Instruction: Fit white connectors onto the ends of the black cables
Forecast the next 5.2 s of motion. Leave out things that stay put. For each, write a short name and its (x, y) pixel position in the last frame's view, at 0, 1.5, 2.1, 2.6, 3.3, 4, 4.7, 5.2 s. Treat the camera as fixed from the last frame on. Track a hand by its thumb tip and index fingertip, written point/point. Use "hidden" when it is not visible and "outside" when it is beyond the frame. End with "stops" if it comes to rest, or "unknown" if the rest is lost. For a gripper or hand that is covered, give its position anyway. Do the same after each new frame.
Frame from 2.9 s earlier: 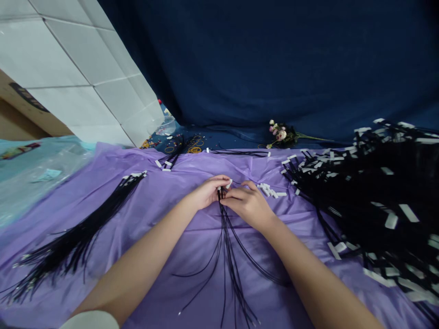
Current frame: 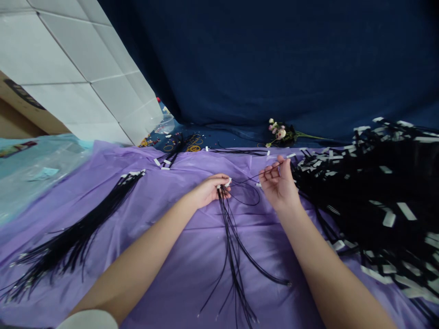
right hand: (288, 156)/(279, 158) (235, 189)/(239, 197) (237, 190)/(243, 199) (239, 190)/(245, 199) (241, 189)/(248, 199) (244, 185)/(247, 191) (241, 185)/(239, 186) (239, 185)/(238, 188)

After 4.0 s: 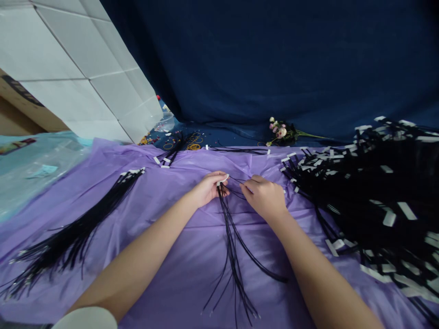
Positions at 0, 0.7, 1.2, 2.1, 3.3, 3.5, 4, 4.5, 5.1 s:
right hand: (243, 184)/(247, 190) (241, 184)/(239, 184) (239, 184)/(238, 187) (238, 185)/(237, 188) (236, 193)/(233, 189) (233, 194)/(230, 188) (230, 203)/(227, 191) (239, 189)/(235, 187) (267, 168)/(265, 162)

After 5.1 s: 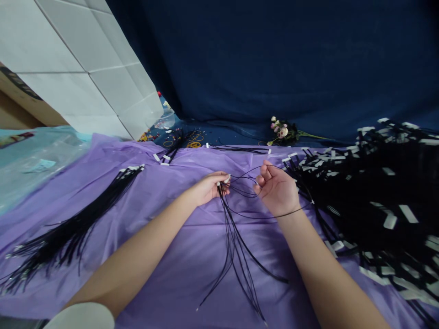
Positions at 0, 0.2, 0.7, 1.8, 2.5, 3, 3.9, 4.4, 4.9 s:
right hand: (268, 167)/(267, 162) (274, 162)/(271, 159) (291, 157)/(281, 160) (243, 178)/(244, 182) (241, 181)/(241, 183) (242, 179)/(242, 184) stops

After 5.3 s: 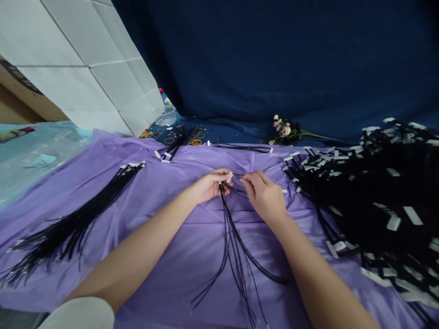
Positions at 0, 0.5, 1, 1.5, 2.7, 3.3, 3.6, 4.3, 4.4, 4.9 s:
left hand: (231, 177)/(231, 177) (231, 177)/(232, 177) (231, 176)/(232, 176) (230, 176)/(232, 175) (233, 178)/(232, 177) (236, 182)/(236, 183) stops

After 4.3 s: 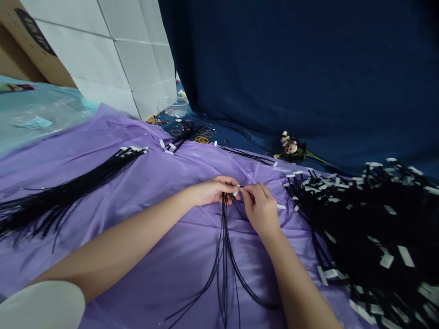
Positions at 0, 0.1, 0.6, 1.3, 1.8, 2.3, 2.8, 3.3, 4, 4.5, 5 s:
right hand: (245, 190)/(242, 193) (244, 190)/(242, 193) (243, 191)/(241, 191) (232, 205)/(227, 210) (239, 200)/(233, 204) (281, 174)/(281, 176) (301, 173)/(297, 176) (252, 189)/(251, 191) (253, 189)/(252, 195) (251, 189)/(251, 196) (249, 189)/(248, 197)

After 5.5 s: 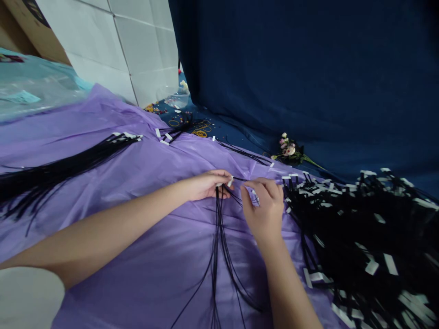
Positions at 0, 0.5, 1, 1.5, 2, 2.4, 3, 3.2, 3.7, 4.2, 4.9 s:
right hand: (245, 188)/(244, 184) (226, 201)/(220, 202) (226, 201)/(224, 205) (228, 201)/(225, 205) (231, 199)/(228, 206) (237, 196)/(232, 199) (254, 181)/(253, 183) (284, 175)/(279, 181) (258, 185)/(259, 184) (250, 192)/(247, 193) (249, 190)/(248, 193)

